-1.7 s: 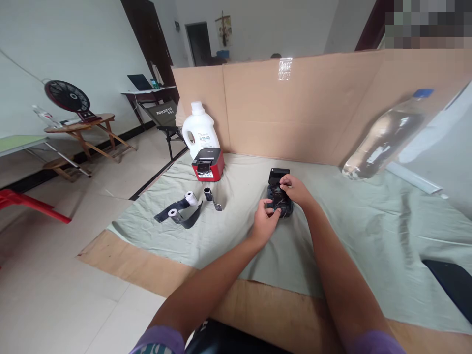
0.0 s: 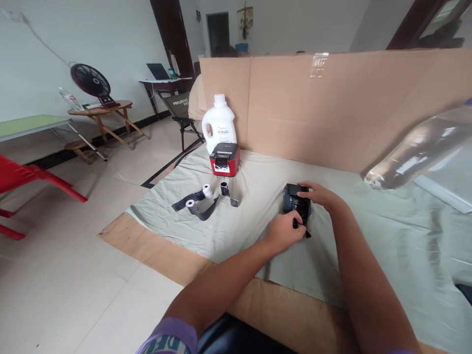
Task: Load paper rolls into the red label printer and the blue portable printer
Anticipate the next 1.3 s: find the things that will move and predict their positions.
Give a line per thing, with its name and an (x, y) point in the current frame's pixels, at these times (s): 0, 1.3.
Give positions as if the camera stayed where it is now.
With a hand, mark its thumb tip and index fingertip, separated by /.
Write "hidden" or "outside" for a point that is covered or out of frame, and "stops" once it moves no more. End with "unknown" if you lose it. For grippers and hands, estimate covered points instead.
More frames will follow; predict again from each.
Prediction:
blue portable printer: (296, 203) (341, 188)
black paper roll with creased tail: (301, 214) (338, 206)
left hand: (301, 227)/(303, 224) (345, 190)/(333, 179)
right hand: (297, 193)/(296, 185) (356, 181)/(347, 182)

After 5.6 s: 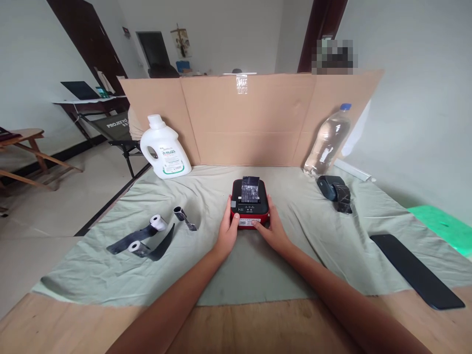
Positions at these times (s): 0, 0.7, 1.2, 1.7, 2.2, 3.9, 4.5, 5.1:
black paper roll with white end: (250, 191) (250, 211) (250, 211) (250, 211) (250, 208) (181, 182) (179, 193) (182, 192)
left hand: (236, 211)/(230, 196) (237, 213)/(235, 205) (233, 208)/(235, 207) (233, 211)/(236, 206) (232, 211)/(235, 203) stops

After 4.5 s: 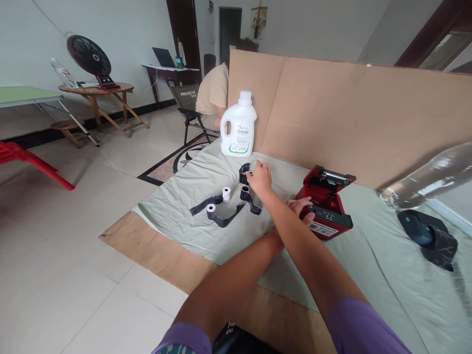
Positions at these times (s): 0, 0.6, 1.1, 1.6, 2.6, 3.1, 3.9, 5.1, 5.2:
black paper roll with white end: (225, 195) (226, 195) (228, 176) (305, 191) (334, 203) (323, 208) (332, 209) (329, 206) (329, 206)
black paper roll with white end: (246, 174) (248, 174) (248, 174) (248, 174) (248, 174) (248, 174) (248, 174) (224, 190) (224, 190)
left hand: (312, 214)/(313, 203) (312, 214)/(314, 203) (312, 214)/(314, 204) (294, 194)/(290, 191) (350, 216)/(335, 197) (326, 216)/(332, 215) (331, 219)/(337, 219) (234, 186)/(229, 181) (236, 185)/(230, 179)
right hand: (249, 172)/(254, 165) (222, 186)/(227, 192) (239, 171)/(233, 163) (340, 190)/(327, 183) (340, 202)/(332, 202) (328, 204)/(318, 199) (353, 194)/(346, 184) (343, 208)/(337, 190) (344, 208)/(337, 190)

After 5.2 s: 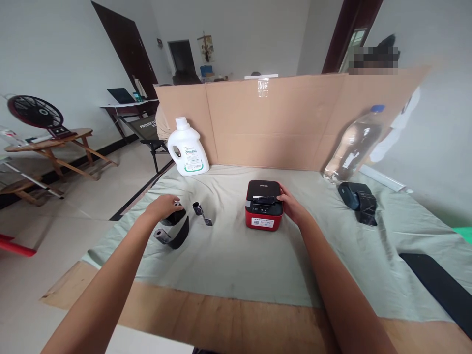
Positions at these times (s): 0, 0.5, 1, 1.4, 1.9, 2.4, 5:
blue portable printer: (354, 195) (354, 195) (354, 195) (354, 195) (354, 195) (354, 195) (263, 211)
red label printer: (263, 206) (264, 206) (264, 207) (253, 199) (192, 176) (193, 178) (192, 180)
black paper roll with white end: (263, 200) (263, 200) (263, 200) (250, 195) (189, 169) stops
left hand: (186, 203)/(180, 199) (252, 199)/(253, 192) (250, 200)/(251, 190) (239, 191)/(244, 185) (181, 170)/(185, 171) (178, 168)/(176, 164) (252, 207)/(252, 207)
right hand: (277, 198)/(273, 182) (277, 198)/(271, 184) (277, 198)/(273, 184) (253, 217)/(261, 188) (193, 185)/(197, 162) (214, 195)/(215, 181) (281, 207)/(280, 200)

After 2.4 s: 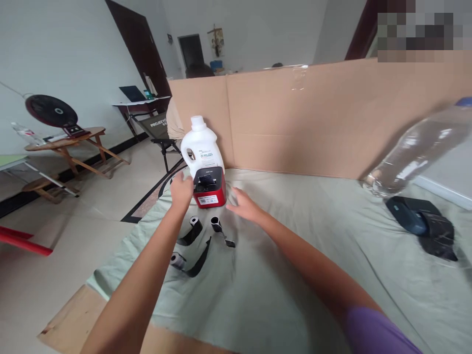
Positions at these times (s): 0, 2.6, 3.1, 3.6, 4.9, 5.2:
blue portable printer: (413, 215) (297, 235) (297, 232) (299, 234) (300, 240) (296, 244)
black paper roll with creased tail: (440, 236) (440, 236) (440, 236) (440, 236) (289, 207) (244, 215)
left hand: (194, 178)/(192, 172) (283, 227)/(282, 227) (284, 228)/(282, 229) unknown
right hand: (234, 209)/(235, 191) (323, 231)/(318, 219) (316, 232)/(307, 222) (318, 234)/(308, 223) (293, 199)/(290, 195) (234, 209)/(238, 208)

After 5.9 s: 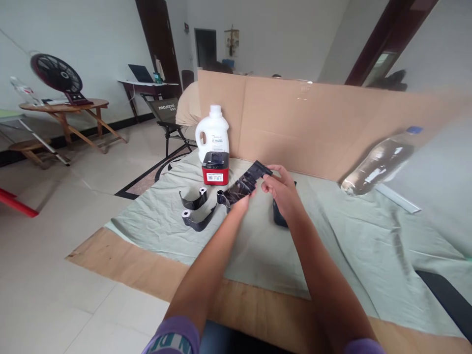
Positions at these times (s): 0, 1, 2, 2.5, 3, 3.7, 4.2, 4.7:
black paper roll with creased tail: (251, 177) (275, 172) (240, 194) (234, 197) stops
thin black paper roll: (222, 198) (222, 198) (222, 198) (214, 184) (231, 171) (282, 210) (292, 215) (290, 209)
left hand: (251, 177)/(257, 182) (274, 174)/(257, 180) (285, 243)/(283, 228) unknown
right hand: (264, 176)/(268, 170) (287, 164)/(286, 175) (239, 190)/(239, 190) (218, 188)/(224, 187) (237, 176)/(239, 183) (289, 217)/(288, 223) (296, 212)/(290, 203) (294, 203)/(292, 199)

